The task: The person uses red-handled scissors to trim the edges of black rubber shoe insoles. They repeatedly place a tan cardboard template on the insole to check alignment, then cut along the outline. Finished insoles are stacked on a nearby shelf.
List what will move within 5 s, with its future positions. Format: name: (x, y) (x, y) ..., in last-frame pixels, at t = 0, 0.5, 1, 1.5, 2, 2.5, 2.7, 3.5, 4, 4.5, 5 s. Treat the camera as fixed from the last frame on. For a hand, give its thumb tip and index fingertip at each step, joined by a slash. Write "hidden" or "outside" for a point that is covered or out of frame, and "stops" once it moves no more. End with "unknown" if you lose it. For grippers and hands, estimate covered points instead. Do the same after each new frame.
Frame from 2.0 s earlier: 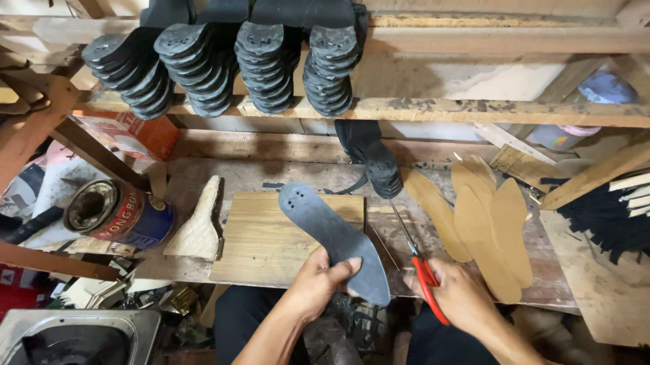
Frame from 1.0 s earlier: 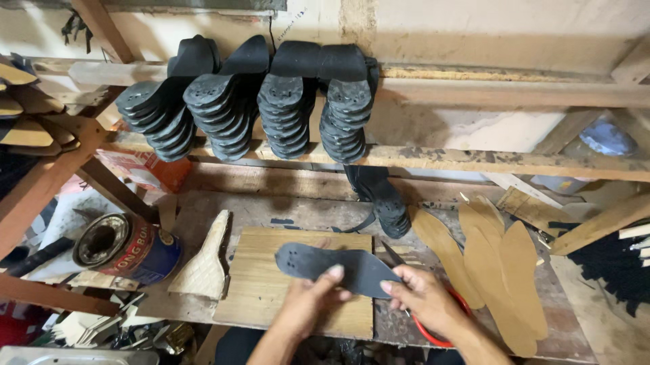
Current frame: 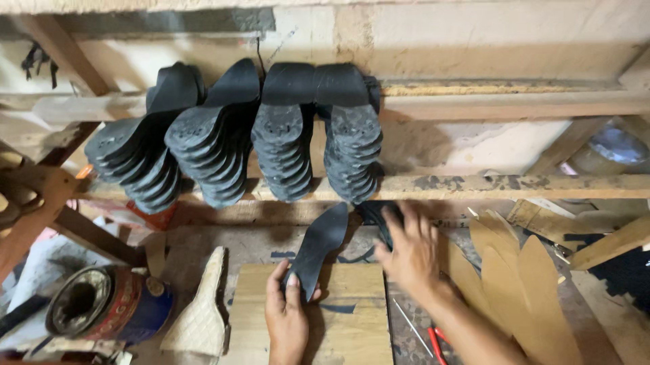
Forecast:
black pointed rubber insole: (317, 248) (319, 244) (374, 225) (372, 218) (380, 220) (387, 253) (399, 255) (426, 262) (420, 257) stops
stack of black rubber insoles: (380, 218) (380, 218) (380, 218) (382, 225) (384, 225) (382, 250) (392, 252) (416, 263) stops
tan cardboard insole template: (462, 272) (462, 272) (462, 272) (462, 272) (462, 272) (462, 272) (462, 272) (462, 272) (462, 272) (464, 273) (485, 273)
left hand: (293, 279)/(289, 263) (323, 291)/(292, 253) (311, 285)/(302, 261) (313, 282)/(308, 265) (314, 289)/(310, 271) (318, 305)/(314, 287) (317, 312)/(313, 293) (322, 306)/(319, 289) (321, 299)/(319, 282) stops
right hand: (375, 239)/(386, 205) (304, 254)/(309, 230) (357, 213)/(372, 191) (368, 241)/(374, 197) (385, 252)/(380, 201) (400, 327)/(394, 261) (416, 330)/(411, 267) (469, 290)/(476, 269) (521, 330)/(522, 304) (476, 312)/(483, 288) (482, 295)/(491, 276)

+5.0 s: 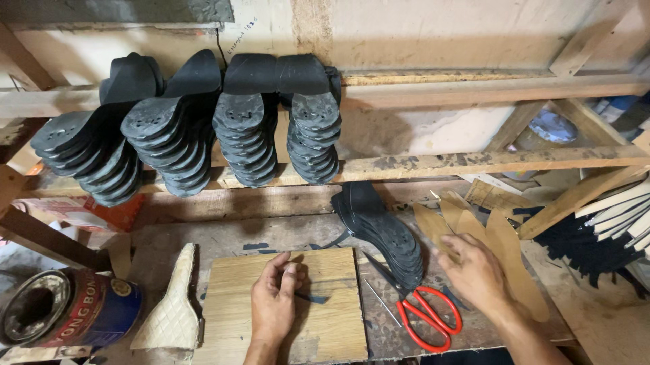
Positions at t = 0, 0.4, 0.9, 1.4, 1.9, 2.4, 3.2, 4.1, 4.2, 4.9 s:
red-handled scissors: (408, 299) (408, 299) (408, 299) (408, 299) (411, 299) (411, 293) outside outside outside outside
black pointed rubber insole: (382, 225) (382, 225) (382, 227) (390, 228) (350, 293) (330, 317) outside outside outside outside
tan cardboard insole template: (439, 235) (471, 262) stops
left hand: (292, 270)/(290, 254) (295, 271)/(293, 257) (292, 273)/(290, 259) (303, 280)/(295, 261) (349, 314)/(348, 282) (336, 304)/(336, 291) (374, 360)/(364, 315) outside outside outside
right hand: (435, 252)/(443, 236) (393, 250)/(405, 230) (395, 259)/(407, 237) (400, 263)/(413, 240) (422, 326)/(430, 304) (449, 332)/(442, 306) outside outside outside outside

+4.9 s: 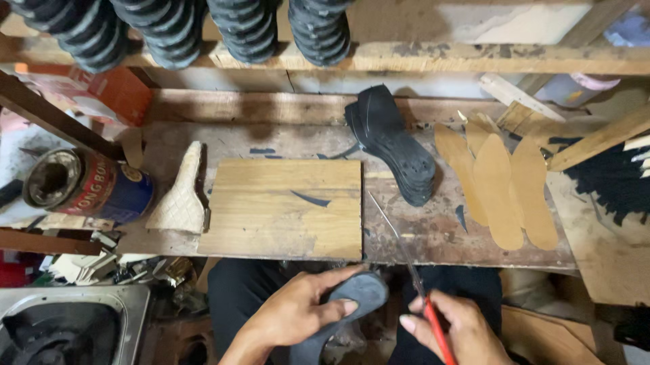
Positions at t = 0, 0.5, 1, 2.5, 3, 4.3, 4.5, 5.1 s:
red-handled scissors: (425, 299) (490, 283) (471, 293) (407, 146) (419, 202) (421, 318) (426, 324) (478, 284)
black pointed rubber insole: (335, 316) (381, 288) (371, 282) (263, 166) (263, 186) stops
black pointed rubber insole: (394, 142) (394, 142) (394, 142) (390, 125) (379, 223) (346, 314) (346, 319) (382, 309)
left hand: (351, 309)/(362, 272) (311, 279)/(319, 248) (292, 261)/(321, 246) (289, 189)/(264, 160) (382, 227)/(384, 186) (365, 318)/(374, 288) (365, 320)/(374, 291) (355, 314)/(369, 294)
right hand: (410, 325)/(419, 312) (454, 297)/(450, 295) (434, 308)/(430, 312) (409, 160)/(425, 140) (406, 219)/(408, 226) (429, 342)/(432, 304) (431, 341)/(433, 318) (451, 298)/(449, 292)

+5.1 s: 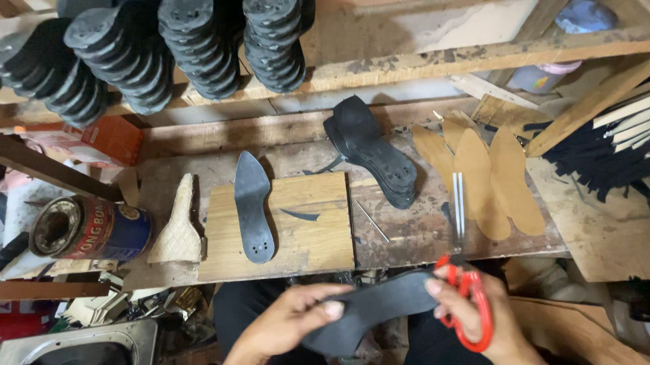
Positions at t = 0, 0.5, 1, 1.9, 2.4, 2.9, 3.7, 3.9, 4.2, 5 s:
red-handled scissors: (461, 269) (503, 269) (382, 301) (407, 166) (401, 151) (413, 249) (379, 282) (378, 284) (379, 293) (434, 309)
black pointed rubber insole: (376, 306) (391, 288) (354, 246) (248, 189) (246, 201) stops
black square-toed rubber insole: (374, 150) (374, 150) (374, 150) (374, 150) (366, 137) (305, 260) (300, 279) (299, 281) (301, 284) (362, 280)
left hand: (343, 312)/(357, 291) (329, 289)/(335, 264) (340, 253)/(314, 221) (266, 225)/(243, 199) (305, 234)/(288, 203) (331, 270)/(339, 279) (324, 274)/(336, 265) (322, 276)/(332, 265) (323, 279)/(332, 268) (337, 275)/(351, 257)
right hand: (435, 286)/(435, 280) (464, 291)/(464, 283) (382, 324)/(382, 313) (409, 181)/(420, 157) (391, 161)/(406, 140) (399, 277)/(397, 274) (376, 296)/(390, 275) (377, 298)/(388, 273) (384, 304)/(389, 279) (406, 318)/(419, 314)

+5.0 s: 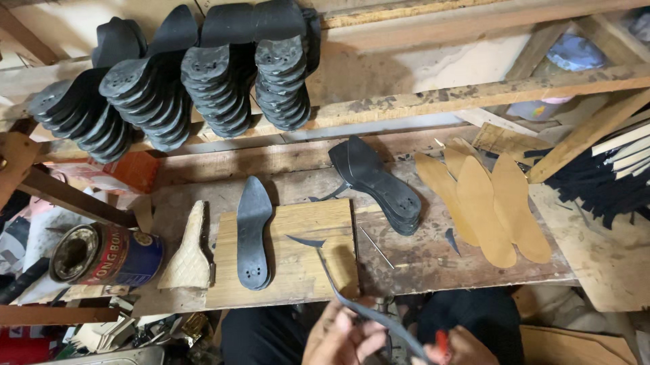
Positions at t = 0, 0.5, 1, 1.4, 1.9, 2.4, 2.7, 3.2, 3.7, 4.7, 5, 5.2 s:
red-handled scissors: (441, 345) (455, 340) (426, 335) (400, 352) (406, 361) (401, 356) (402, 357) outside outside (394, 352) (395, 345) (397, 342)
black square-toed rubber insole: (368, 312) (341, 312) (334, 321) (350, 330) (349, 334) (347, 333) (346, 333) (343, 332) (343, 331) (346, 326) (345, 320) (343, 316)
left hand: (340, 310)/(354, 291) (342, 316)/(355, 300) (327, 301)/(331, 294) (350, 313)/(353, 300) (347, 312)/(350, 302) (348, 313)/(351, 305) (347, 314)/(350, 305) (345, 316)/(349, 308) (346, 318)/(350, 314) (346, 305)/(347, 290) (345, 299)/(344, 278) (343, 293)/(343, 273)
right hand: (413, 354)/(426, 349) (416, 336)/(428, 342) (400, 344)/(411, 350) (388, 357)/(397, 363) (390, 364)/outside outside outside outside outside (393, 364)/(394, 364) (391, 357)/(392, 355) (392, 352)/(391, 351)

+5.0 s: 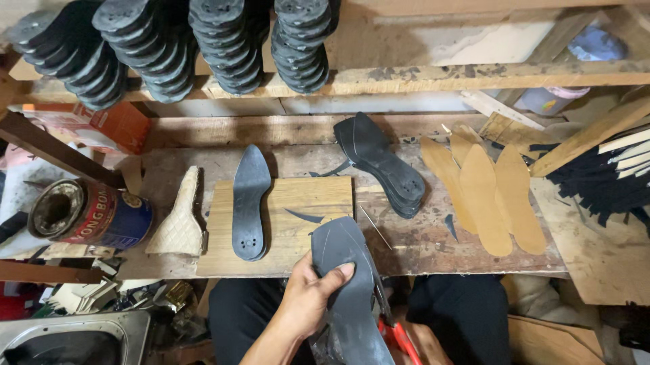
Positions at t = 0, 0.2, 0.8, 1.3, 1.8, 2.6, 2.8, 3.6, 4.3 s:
red-handled scissors: (388, 320) (391, 318) (385, 294) (386, 292) (380, 287) (380, 288) (382, 289) (380, 277) (387, 285)
black square-toed rubber insole: (350, 289) (349, 285) (344, 272) (339, 266) (340, 274) (338, 279) (334, 279) (336, 280) (334, 290)
left hand: (349, 270)/(348, 249) (347, 264)/(348, 244) (345, 251)/(346, 230) (337, 232)/(339, 214) (343, 240)/(342, 219) (345, 247)/(349, 226) (343, 248)/(348, 225) (351, 255)/(356, 232) (350, 267)/(359, 242)
right hand: (384, 331)/(384, 330) (385, 327)/(384, 326) (384, 322)/(385, 318) (381, 316)/(383, 311) (374, 316)/(371, 308) (372, 314)/(373, 309) (374, 316)/(383, 316) (376, 304)/(371, 295) (382, 316)/(388, 316)

